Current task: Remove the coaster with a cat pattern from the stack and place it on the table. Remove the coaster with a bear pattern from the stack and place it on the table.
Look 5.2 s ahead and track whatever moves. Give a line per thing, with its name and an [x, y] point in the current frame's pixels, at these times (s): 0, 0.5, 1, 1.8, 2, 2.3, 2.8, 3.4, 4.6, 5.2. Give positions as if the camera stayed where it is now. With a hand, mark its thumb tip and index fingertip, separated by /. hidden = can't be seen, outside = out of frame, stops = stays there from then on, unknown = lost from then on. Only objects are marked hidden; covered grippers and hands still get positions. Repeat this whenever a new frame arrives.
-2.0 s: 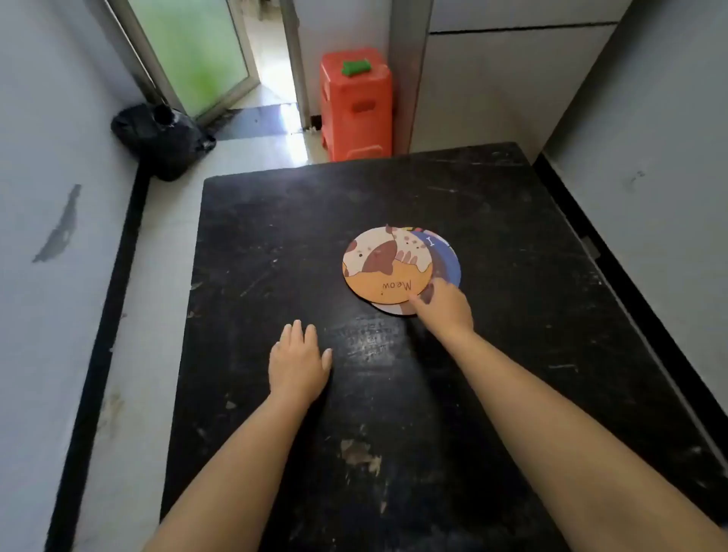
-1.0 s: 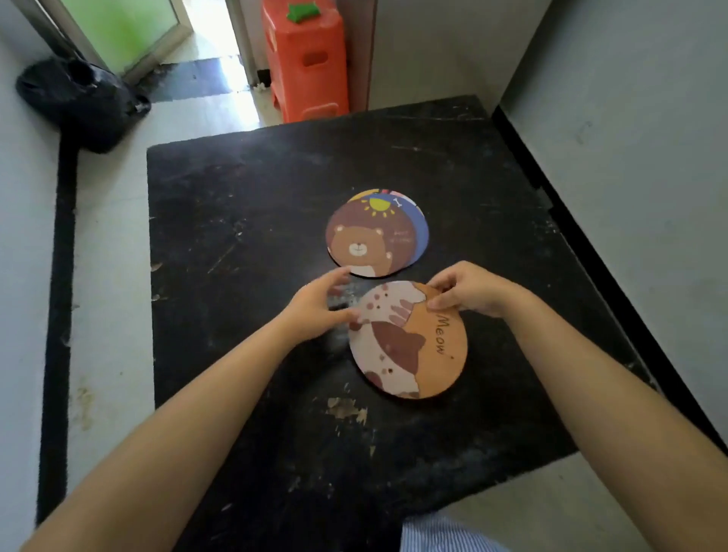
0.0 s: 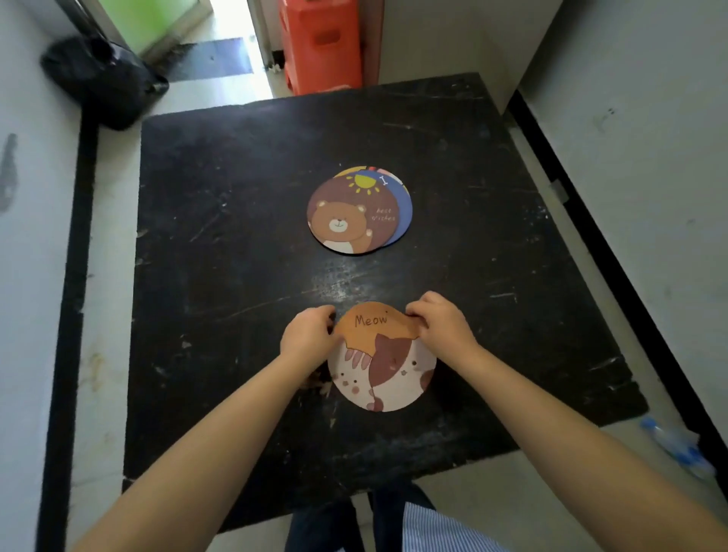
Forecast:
orange cat coaster: [381, 356] [392, 361] [388, 359] [379, 371] stops
brown bear coaster: [353, 213] [353, 213] [353, 213] [353, 213] [353, 213] [353, 213] [353, 213] [336, 204] [236, 241] [205, 239]
left hand: [339, 327]/[334, 318] [349, 349]/[338, 350] [335, 358]/[336, 359] [329, 370]/[326, 378] [307, 366]/[298, 361] [205, 339]/[196, 331] [18, 329]/[33, 319] [201, 213]/[213, 204] [218, 207]/[232, 217] [208, 199]/[222, 201]
right hand: [412, 316]/[404, 313] [443, 351]/[437, 349] [430, 328]/[420, 319] [425, 342]/[425, 321] [406, 333]/[406, 321] [316, 321]/[320, 308] [163, 317]/[183, 306] [328, 244]/[340, 233] [265, 263]/[295, 273] [224, 273]/[226, 284]

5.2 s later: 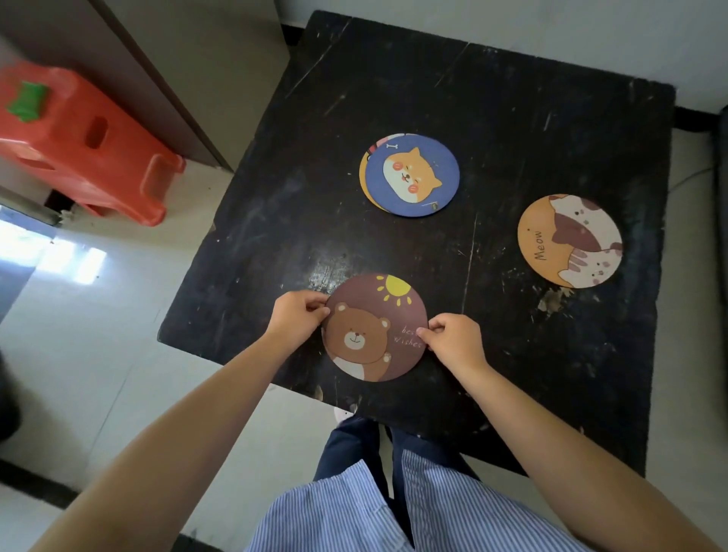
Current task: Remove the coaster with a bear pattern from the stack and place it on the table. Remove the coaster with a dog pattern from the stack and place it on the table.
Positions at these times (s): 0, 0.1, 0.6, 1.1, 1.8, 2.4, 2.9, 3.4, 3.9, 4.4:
brown bear coaster: [374, 327] [377, 326] [397, 338] stops
blue dog coaster: [412, 175] [412, 175] [412, 175] [412, 175] [412, 175] [412, 175] [412, 175] [412, 175] [409, 171] [348, 172]
left hand: [325, 307]/[327, 298] [329, 304]/[330, 295] [348, 313]/[352, 308] [351, 312]/[349, 313] [203, 262]/[206, 260] [139, 209]/[149, 208] [248, 144]/[260, 147] [327, 133]/[342, 133] [348, 135]/[358, 137] [341, 142]/[345, 147]
right hand: [416, 327]/[423, 332] [418, 327]/[426, 329] [442, 341]/[448, 345] [441, 339]/[462, 323] [316, 240]/[326, 242] [228, 202]/[245, 197] [306, 175]/[322, 177] [379, 182]/[388, 211] [394, 198]/[394, 211] [323, 199]/[319, 203]

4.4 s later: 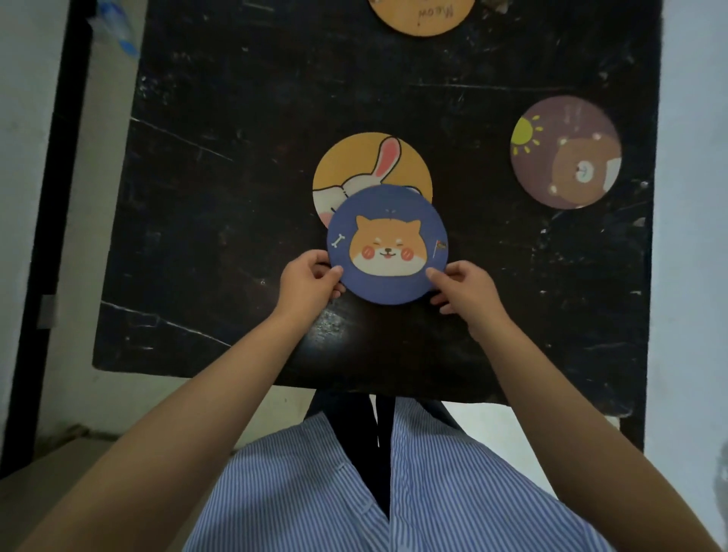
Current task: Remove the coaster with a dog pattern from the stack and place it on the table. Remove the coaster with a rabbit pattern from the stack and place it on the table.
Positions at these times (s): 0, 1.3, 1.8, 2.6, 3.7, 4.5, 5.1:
blue dog coaster: [387, 245] [394, 306] [392, 296] stops
yellow rabbit coaster: [371, 171] [371, 171] [371, 171] [366, 177] [266, 197] [197, 142] [220, 119]
left hand: [335, 267]/[337, 263] [340, 307]/[327, 329] [340, 299]/[327, 320] [290, 249]/[271, 235] [233, 143]/[240, 121] [189, 66]/[201, 81] [225, 52]/[244, 65]
right hand: [426, 271]/[430, 275] [442, 303]/[451, 304] [440, 294]/[450, 293] [378, 192]/[428, 169] [291, 201]/[290, 182] [201, 176]/[217, 186] [215, 157]/[229, 163]

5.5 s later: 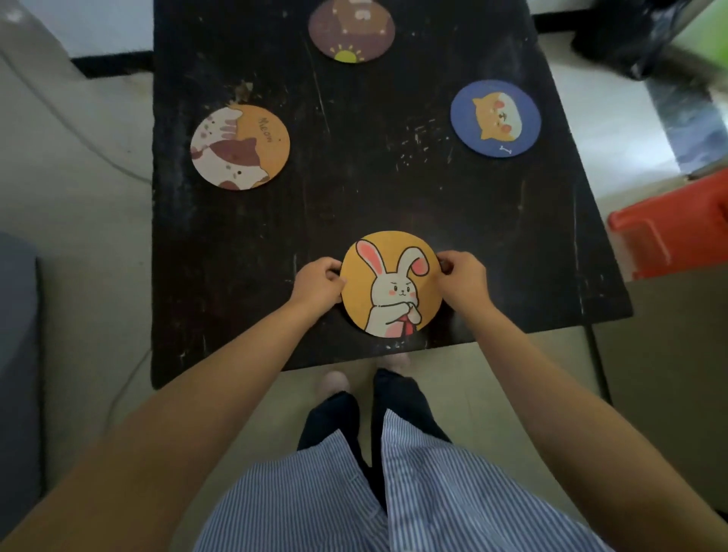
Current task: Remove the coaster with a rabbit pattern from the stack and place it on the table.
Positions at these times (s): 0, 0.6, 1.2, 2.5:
yellow rabbit coaster: [391, 285] [402, 263] [401, 263] [395, 275]
left hand: [341, 278]/[342, 269] [353, 264]/[353, 257] [351, 264]/[349, 257] [336, 301]/[316, 270]
right hand: [431, 271]/[426, 266] [448, 244]/[436, 234] [447, 243]/[442, 234] [429, 295]/[436, 272]

